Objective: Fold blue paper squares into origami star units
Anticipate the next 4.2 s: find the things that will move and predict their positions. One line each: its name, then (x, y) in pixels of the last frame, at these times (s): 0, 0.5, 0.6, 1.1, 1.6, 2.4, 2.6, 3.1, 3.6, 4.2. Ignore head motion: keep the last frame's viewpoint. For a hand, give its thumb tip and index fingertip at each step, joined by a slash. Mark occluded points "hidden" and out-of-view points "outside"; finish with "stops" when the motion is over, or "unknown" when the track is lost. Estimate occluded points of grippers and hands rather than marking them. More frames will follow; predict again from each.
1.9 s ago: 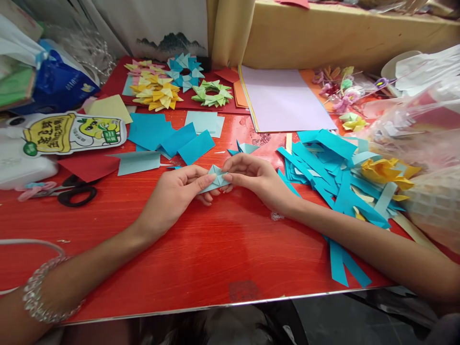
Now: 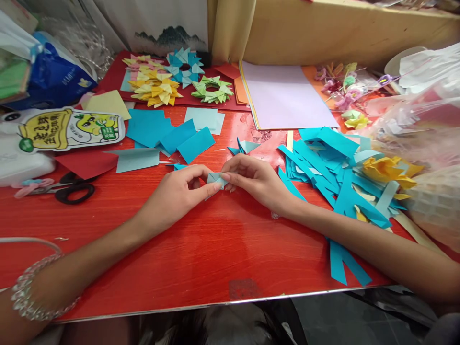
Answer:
light blue origami unit: (217, 179) (217, 183) (216, 177) (215, 187) (220, 182) (209, 172) (215, 165) stops
left hand: (222, 183)/(214, 191) (223, 178)/(217, 183) (220, 174)/(216, 181) (222, 176)/(214, 193) (225, 190)/(237, 166) (218, 173)/(219, 166) (212, 171)/(216, 155) (200, 158)/(213, 153) (207, 163)/(212, 173) (203, 159)/(204, 167)
right hand: (223, 175)/(223, 176) (221, 184)/(222, 191) (220, 186)/(219, 192) (221, 195)/(219, 206) (223, 186)/(220, 199) (222, 181)/(215, 187) (223, 174)/(221, 184) (222, 174)/(225, 185) (221, 178)/(222, 188) (224, 173)/(224, 185)

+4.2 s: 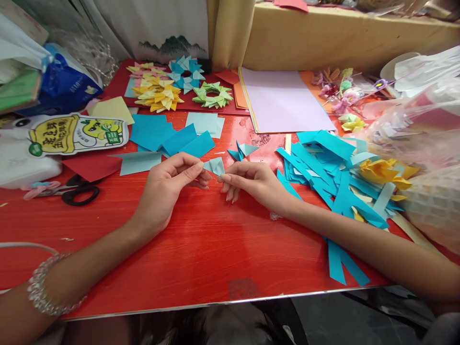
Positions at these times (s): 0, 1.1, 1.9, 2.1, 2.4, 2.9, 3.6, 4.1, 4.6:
light blue origami unit: (214, 168) (228, 171) (221, 175) (221, 175) (220, 178) (223, 181) (220, 181) (222, 176) (225, 178)
left hand: (203, 162)/(205, 170) (222, 181)/(214, 180) (218, 174)/(218, 171) (221, 180)/(218, 174) (216, 179)/(213, 181) (212, 174)/(216, 184) (209, 171)/(215, 183) (209, 170)/(213, 177) (218, 181)/(220, 173)
right hand: (224, 175)/(223, 187) (227, 178)/(219, 167) (225, 172)/(215, 171) (227, 171)/(221, 171) (229, 171)/(229, 174) (226, 175)/(223, 158) (224, 178)/(222, 149) (224, 178)/(220, 143) (229, 172)/(220, 143)

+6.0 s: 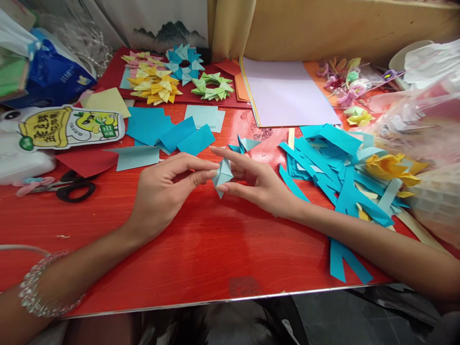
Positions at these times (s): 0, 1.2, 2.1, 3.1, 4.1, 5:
light blue origami unit: (223, 176) (216, 172) (224, 173) (225, 166) stops
left hand: (211, 172)/(219, 169) (218, 172)/(216, 177) (217, 179)/(218, 180) (211, 167)/(214, 165) (208, 173)/(216, 172) (216, 171)/(214, 182)
right hand: (222, 190)/(208, 149) (221, 180)/(219, 151) (227, 172)/(216, 181) (234, 160)/(224, 161) (237, 155)/(222, 167) (231, 166)/(218, 172)

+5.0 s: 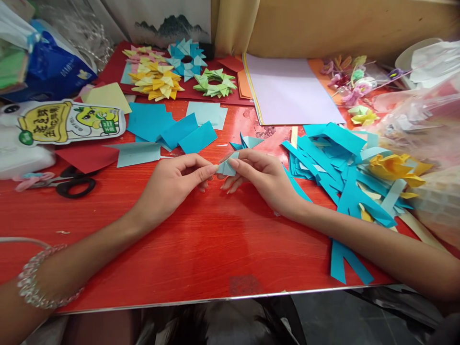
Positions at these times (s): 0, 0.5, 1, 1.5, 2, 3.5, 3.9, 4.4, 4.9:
light blue origami unit: (228, 166) (228, 163) (228, 159) (228, 161) (228, 162) (221, 173) (217, 172) (219, 191) (220, 178)
left hand: (218, 168)/(216, 179) (218, 165)/(215, 176) (216, 167)/(215, 172) (213, 165)/(214, 172) (215, 169)/(213, 177) (219, 174)/(216, 181) (224, 172)/(220, 179) (226, 181)/(219, 189) (222, 175)/(215, 192)
right hand: (234, 163)/(220, 169) (235, 159)/(223, 164) (233, 158)/(223, 141) (234, 156)/(227, 162) (235, 158)/(225, 164) (221, 183)/(232, 194) (219, 184)/(235, 194) (219, 194)/(220, 200) (218, 189)/(227, 199)

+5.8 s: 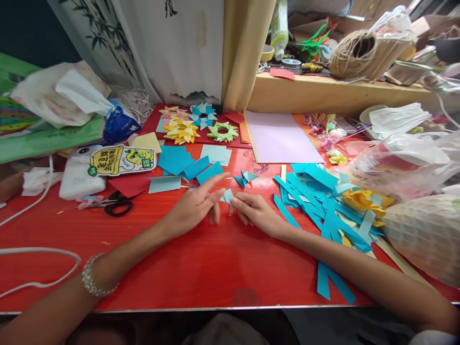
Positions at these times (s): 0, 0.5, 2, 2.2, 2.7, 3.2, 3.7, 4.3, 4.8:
light blue origami unit: (227, 196) (224, 181) stops
teal paper square: (209, 173) (210, 171) (228, 204) (229, 203) (234, 207) (234, 208) (234, 204) (231, 211) (230, 210)
left hand: (222, 187)/(227, 175) (211, 172)/(213, 166) (222, 193)/(220, 189) (218, 195)/(217, 193) (218, 210)/(231, 205) (218, 210)/(232, 208) (216, 208)/(231, 203) (226, 199)/(225, 199) (227, 195)/(223, 202)
right hand: (231, 199)/(234, 214) (250, 177)/(245, 200) (237, 189)/(225, 194) (238, 190)/(225, 189) (237, 190)/(227, 188) (237, 189)/(226, 187) (235, 198)/(227, 178) (228, 206)/(220, 188) (227, 207)/(221, 188)

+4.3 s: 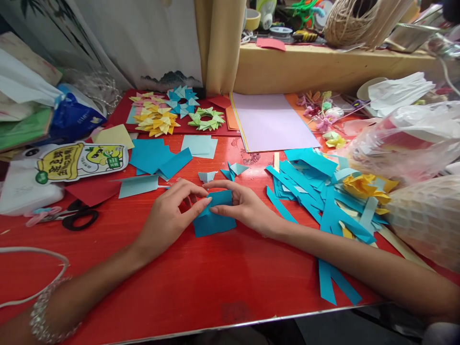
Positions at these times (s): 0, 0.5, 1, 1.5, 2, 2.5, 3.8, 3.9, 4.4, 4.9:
teal paper square: (215, 214) (214, 212) (214, 208) (214, 213) (216, 212) (214, 212) (213, 214) (213, 214) (212, 215) (210, 222)
left hand: (208, 200)/(207, 199) (209, 195)/(206, 203) (209, 196)/(203, 208) (209, 198)/(204, 206) (211, 201)/(202, 209) (210, 197)/(207, 203) (207, 196)/(212, 195) (208, 197)/(212, 196) (209, 198)/(210, 201) (210, 198)/(210, 206)
right hand: (210, 208)/(202, 187) (209, 210)/(203, 186) (208, 210)/(210, 214) (208, 217)/(212, 219) (211, 207)/(216, 213) (209, 213)/(212, 214) (216, 198)/(207, 190) (214, 199)/(206, 187) (212, 205)/(203, 191) (209, 212)/(201, 197)

